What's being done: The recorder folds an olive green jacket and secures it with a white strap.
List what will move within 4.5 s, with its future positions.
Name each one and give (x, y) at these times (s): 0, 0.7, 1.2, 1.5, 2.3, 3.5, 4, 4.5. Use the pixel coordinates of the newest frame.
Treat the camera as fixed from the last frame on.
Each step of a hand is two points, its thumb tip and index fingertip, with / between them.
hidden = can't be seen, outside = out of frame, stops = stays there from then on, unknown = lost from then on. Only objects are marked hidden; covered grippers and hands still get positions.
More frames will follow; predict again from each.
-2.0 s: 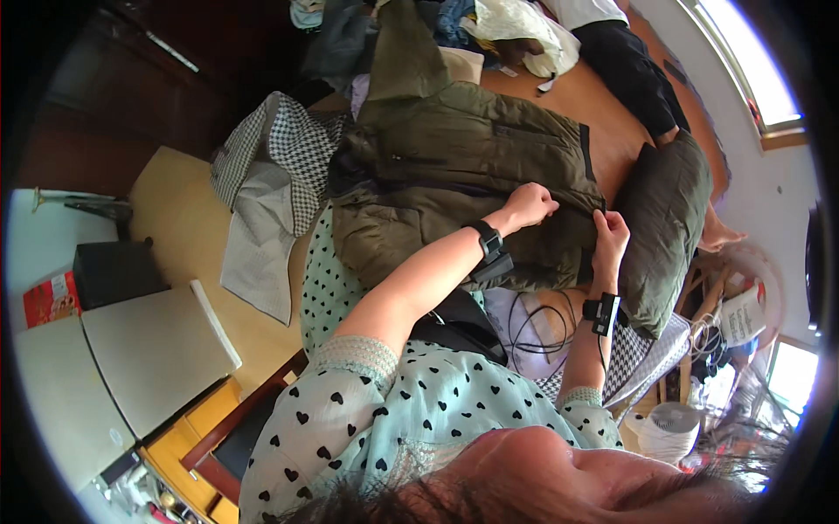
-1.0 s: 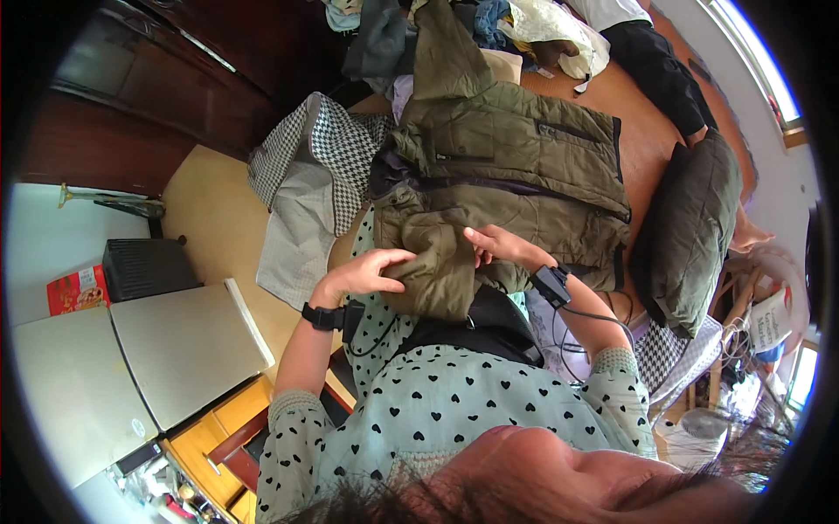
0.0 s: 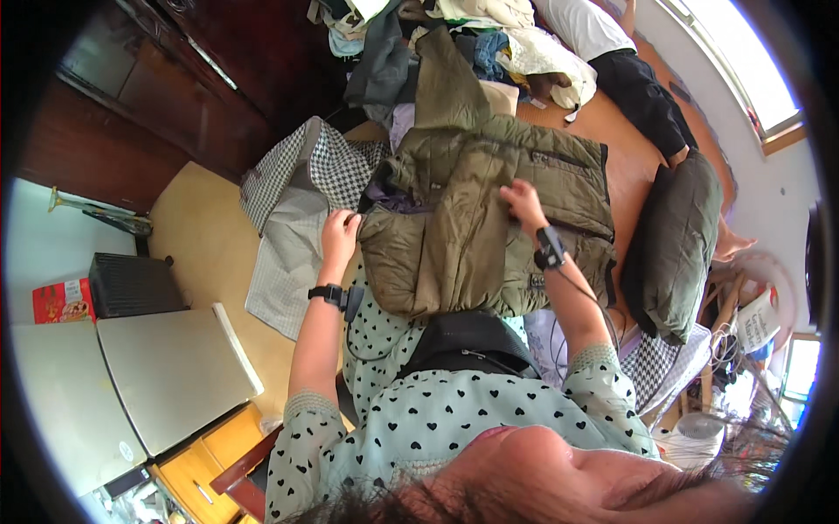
olive green padded jacket: (485, 214) (478, 211) (471, 215) (472, 210) (483, 221) (539, 211) (535, 212) (524, 213)
left hand: (356, 216)/(351, 214) (345, 228)/(345, 224) (356, 232)/(354, 229) (355, 231)/(352, 227) (367, 232)/(348, 231) (504, 215)/(514, 197) (522, 259)/(523, 240) (497, 245)/(511, 247)
right hand: (501, 188)/(510, 182) (512, 183)/(513, 181) (469, 81)/(485, 82) (478, 102)/(470, 92) (457, 176)/(454, 164) (457, 275)/(449, 251) (567, 260)/(570, 250) (590, 225)/(608, 231)

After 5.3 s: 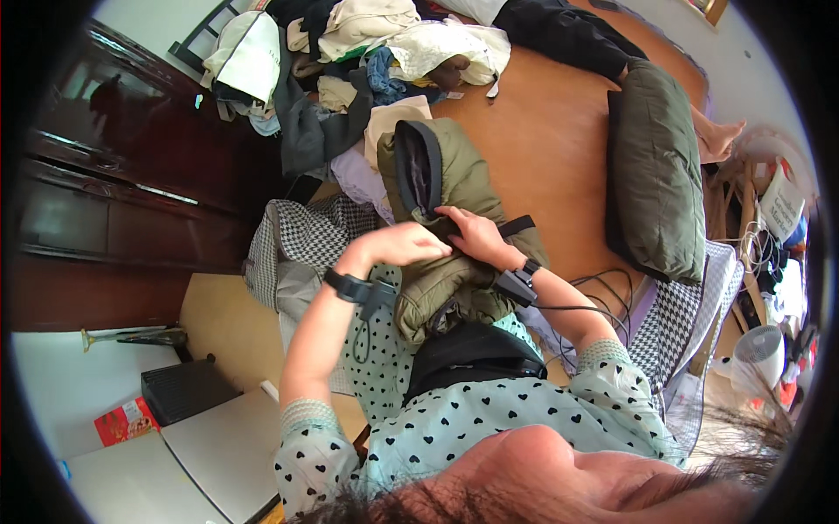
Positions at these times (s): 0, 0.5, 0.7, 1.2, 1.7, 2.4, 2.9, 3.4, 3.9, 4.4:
olive green padded jacket: (452, 216) (455, 221) (454, 227) (451, 225) (484, 186) (514, 193) (518, 203) (498, 209) stops
left hand: (439, 256)/(444, 253) (430, 202)/(427, 173) (429, 208)/(410, 169) (422, 269)/(394, 269) (502, 218)/(492, 204) (478, 198)/(499, 179) (463, 170)/(481, 158) (446, 212)/(460, 186) (466, 152)/(484, 134) (454, 141)/(475, 123)
right hand: (451, 241)/(439, 211) (461, 236)/(468, 218) (464, 234)/(471, 216) (456, 234)/(464, 215) (483, 150)/(484, 127) (535, 224)/(528, 203) (564, 267)/(592, 239) (542, 244)/(545, 212) (540, 245)/(547, 228) (525, 256)/(542, 223)

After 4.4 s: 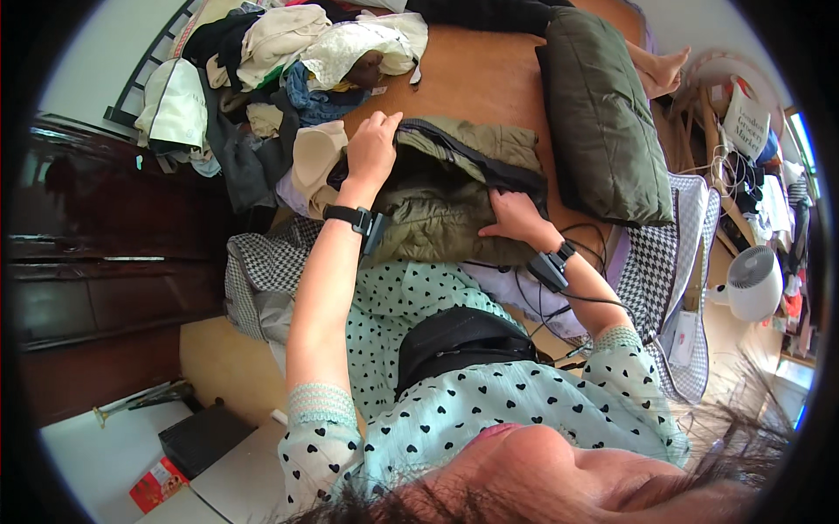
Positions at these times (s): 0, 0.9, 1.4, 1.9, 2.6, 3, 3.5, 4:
olive green padded jacket: (446, 190) (443, 212) (448, 212) (449, 210) (449, 192) (448, 177) (455, 172) (446, 177)
left hand: (384, 138)/(400, 114) (396, 194)/(415, 182) (424, 211)/(426, 187) (431, 205)/(427, 199) (440, 152)/(444, 145) (425, 183)/(429, 177) (429, 191)/(430, 186) (416, 199)/(417, 198)
right hand: (484, 233)/(495, 197) (503, 267)/(489, 248) (490, 277)/(491, 236) (499, 253)/(491, 222) (458, 185)/(451, 171) (485, 167)/(490, 150) (507, 182)/(505, 160) (500, 159)/(496, 146)

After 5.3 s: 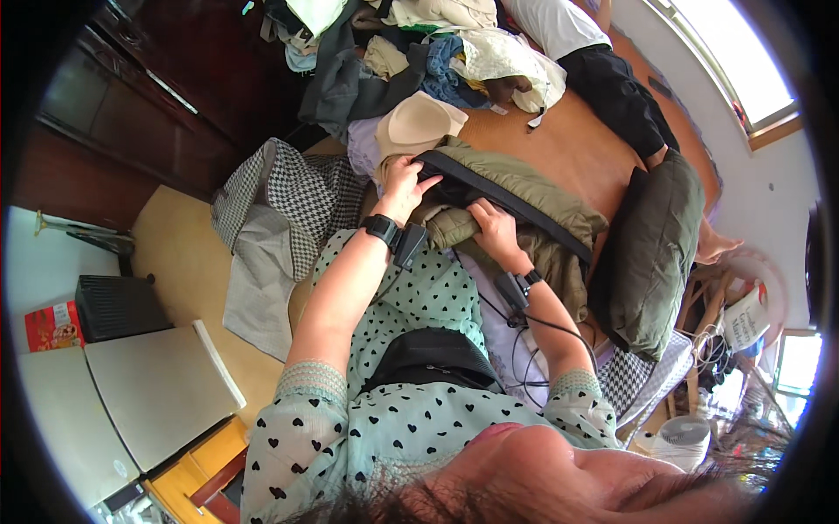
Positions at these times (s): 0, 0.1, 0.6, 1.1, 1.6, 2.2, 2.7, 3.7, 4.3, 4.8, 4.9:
olive green padded jacket: (505, 212) (506, 213) (526, 222) (523, 219) (517, 216) (507, 213) (506, 215) (522, 214) (514, 205) (501, 208) (499, 205)
left hand: (420, 160)/(424, 157) (422, 161)/(424, 157) (453, 185)/(442, 176) (457, 195)/(446, 194) (439, 219)/(435, 210) (434, 238)/(437, 231) (429, 239)/(429, 234) (482, 216)/(497, 196) (552, 207)/(560, 201) (571, 242)/(573, 238) (570, 237)/(575, 232)
right hand: (477, 228)/(469, 209) (489, 223)/(484, 209) (485, 207)/(487, 180) (473, 200)/(475, 190) (471, 202)/(470, 186) (450, 223)/(448, 214) (502, 232)/(505, 212) (568, 272)/(597, 257) (563, 265)/(574, 246) (543, 224)/(546, 220) (546, 222)/(550, 218)

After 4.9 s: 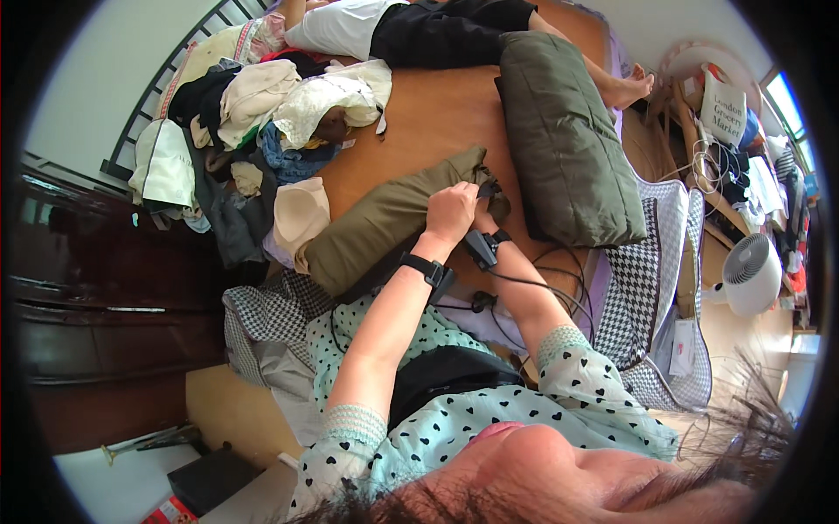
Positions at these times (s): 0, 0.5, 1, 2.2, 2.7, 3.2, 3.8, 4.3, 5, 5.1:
olive green padded jacket: (404, 219) (398, 225) (401, 241) (408, 238) (407, 246) (410, 241) (411, 242) (416, 239) (419, 235) (416, 232)
left hand: (474, 197)/(475, 189) (425, 235)/(432, 204) (420, 268)/(432, 246) (454, 215)/(447, 200) (470, 233)/(464, 213) (442, 222)/(434, 210) (495, 260)/(495, 245) (493, 250)/(491, 241) (445, 236)/(436, 218) (443, 224)/(434, 211)
right hand: (461, 194)/(463, 187) (480, 184)/(470, 175) (483, 208)/(476, 202) (498, 228)/(500, 215) (501, 243)/(499, 225) (524, 254)/(507, 232) (528, 259)/(516, 230) (530, 268)/(517, 242) stops

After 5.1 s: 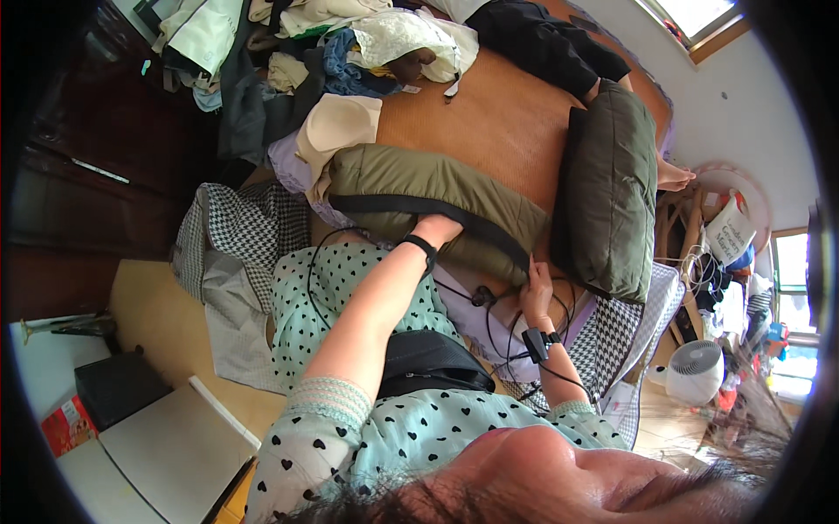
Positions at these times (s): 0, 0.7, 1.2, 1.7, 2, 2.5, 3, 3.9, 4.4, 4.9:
left hand: (468, 208)/(461, 191) (434, 190)/(430, 171) (395, 181)/(384, 165) (382, 198)/(368, 187) (376, 196)/(361, 184) (429, 193)/(417, 170) (421, 187)/(414, 174) (402, 221)/(404, 246) (403, 219)/(409, 244) (322, 200)/(340, 193)
right hand: (531, 282)/(531, 254) (462, 221)/(465, 213) (482, 210)/(487, 195) (494, 219)/(498, 206) (495, 230)/(500, 217) (480, 219)/(487, 202) (442, 205)/(447, 195) (444, 221)/(446, 212) (475, 220)/(476, 209) (499, 232)/(506, 222)

